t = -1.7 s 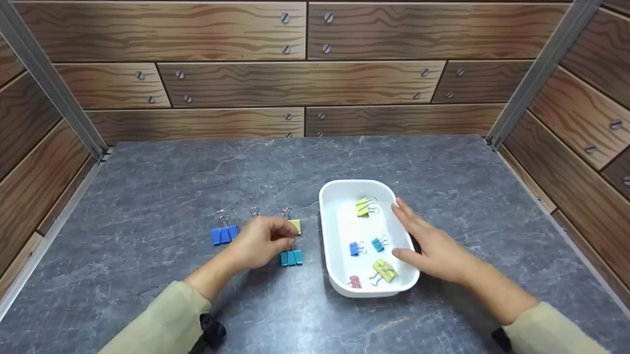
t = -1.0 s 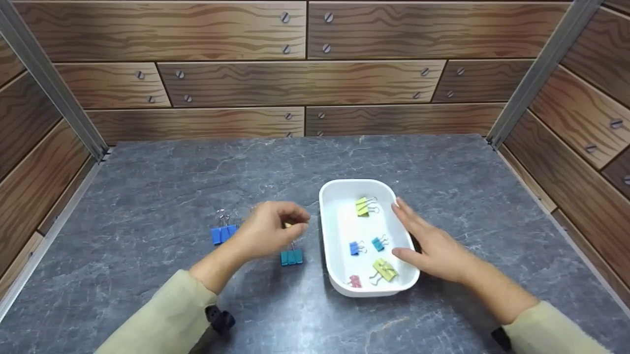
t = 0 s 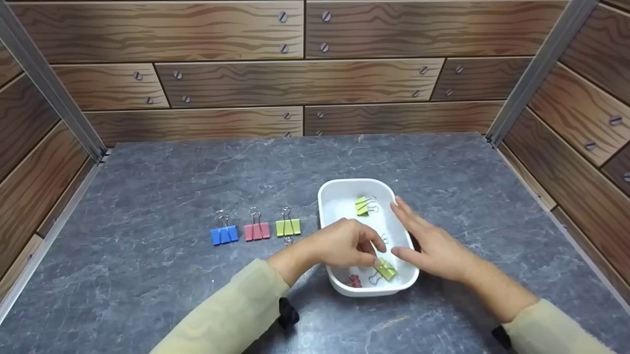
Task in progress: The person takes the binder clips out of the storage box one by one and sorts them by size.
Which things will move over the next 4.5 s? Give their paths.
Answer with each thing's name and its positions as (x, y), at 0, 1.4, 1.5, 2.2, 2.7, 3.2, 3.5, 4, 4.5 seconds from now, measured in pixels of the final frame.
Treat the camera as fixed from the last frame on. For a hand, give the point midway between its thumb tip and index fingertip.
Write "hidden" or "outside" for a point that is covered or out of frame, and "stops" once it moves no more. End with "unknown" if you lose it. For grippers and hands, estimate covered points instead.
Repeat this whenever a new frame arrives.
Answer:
medium yellow binder clip: (384, 269) (387, 272) (387, 272) (386, 263) (374, 231) (316, 216) (281, 225) (259, 245) (256, 256)
left hand: (386, 261) (390, 271) (389, 270) (387, 260) (380, 225) (330, 203) (295, 211) (274, 231) (271, 242)

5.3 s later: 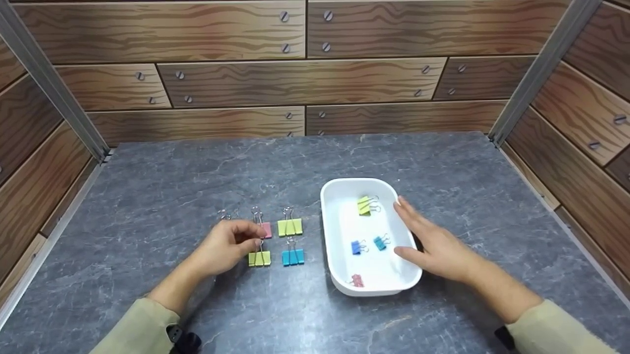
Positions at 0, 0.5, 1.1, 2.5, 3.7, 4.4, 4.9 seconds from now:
medium yellow binder clip: (365, 206) (365, 206) (365, 206) (365, 206) (366, 214) (371, 217) (373, 211)
left hand: (274, 244) (272, 244) (273, 244) (359, 193) (385, 206) (385, 210) (387, 204)

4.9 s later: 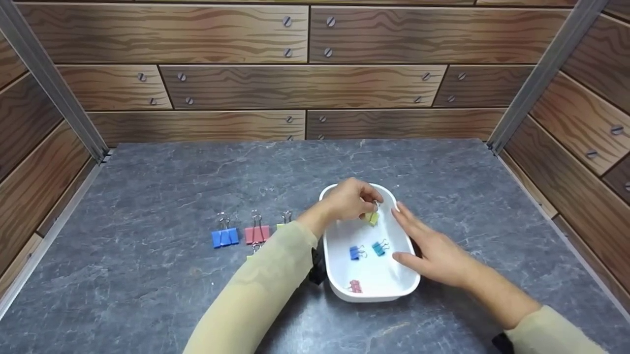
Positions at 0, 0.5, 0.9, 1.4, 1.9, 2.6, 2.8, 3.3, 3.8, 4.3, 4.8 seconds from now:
medium yellow binder clip: (372, 216) (365, 202) (346, 199) (291, 210) (234, 237) (223, 261) stops
left hand: (386, 210) (381, 198) (360, 192) (305, 203) (249, 229) (239, 249) (241, 252) (242, 253) (240, 251) (252, 234) (341, 241)

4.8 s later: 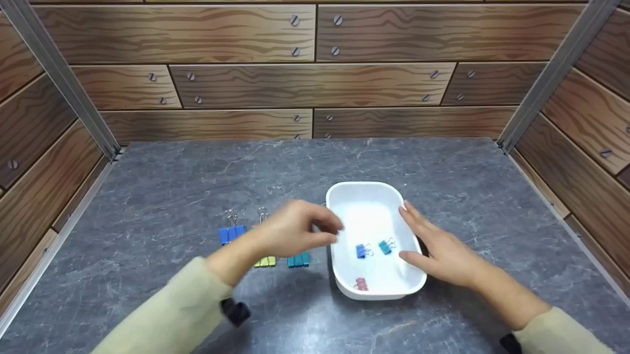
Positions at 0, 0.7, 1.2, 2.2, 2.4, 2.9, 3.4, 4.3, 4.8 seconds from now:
small pink binder clip: (360, 284) (360, 284) (360, 284) (361, 287) (362, 287) (366, 285) (373, 269) (314, 248) (296, 272)
left hand: (347, 239) (370, 273) (369, 282) (367, 289) (367, 289) (371, 285) (380, 271) (327, 242) (308, 266)

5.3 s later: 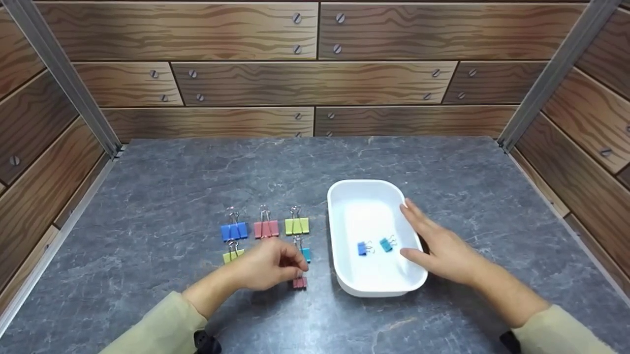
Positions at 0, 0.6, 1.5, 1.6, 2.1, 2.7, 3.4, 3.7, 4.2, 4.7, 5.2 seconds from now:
small blue binder clip: (362, 249) (362, 249) (362, 249) (362, 249) (362, 249) (362, 249) (362, 249) (362, 249) (361, 251) (362, 253) (371, 236)
left hand: (313, 276) (316, 277) (321, 251) (329, 245) (383, 232) (381, 233) (379, 245) (377, 247) (377, 251) (378, 250) (385, 232)

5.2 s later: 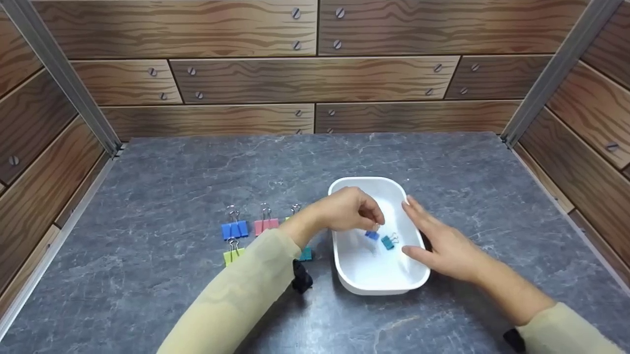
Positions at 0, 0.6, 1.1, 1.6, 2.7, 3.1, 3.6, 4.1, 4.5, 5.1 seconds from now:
small blue binder clip: (372, 234) (326, 217) (280, 249) (271, 272) (270, 283) (272, 283) (272, 282) (272, 282) (272, 282) hidden
left hand: (386, 229) (340, 213) (294, 245) (286, 266) (285, 277) (285, 277) (284, 269) (326, 242) (382, 227) (401, 225)

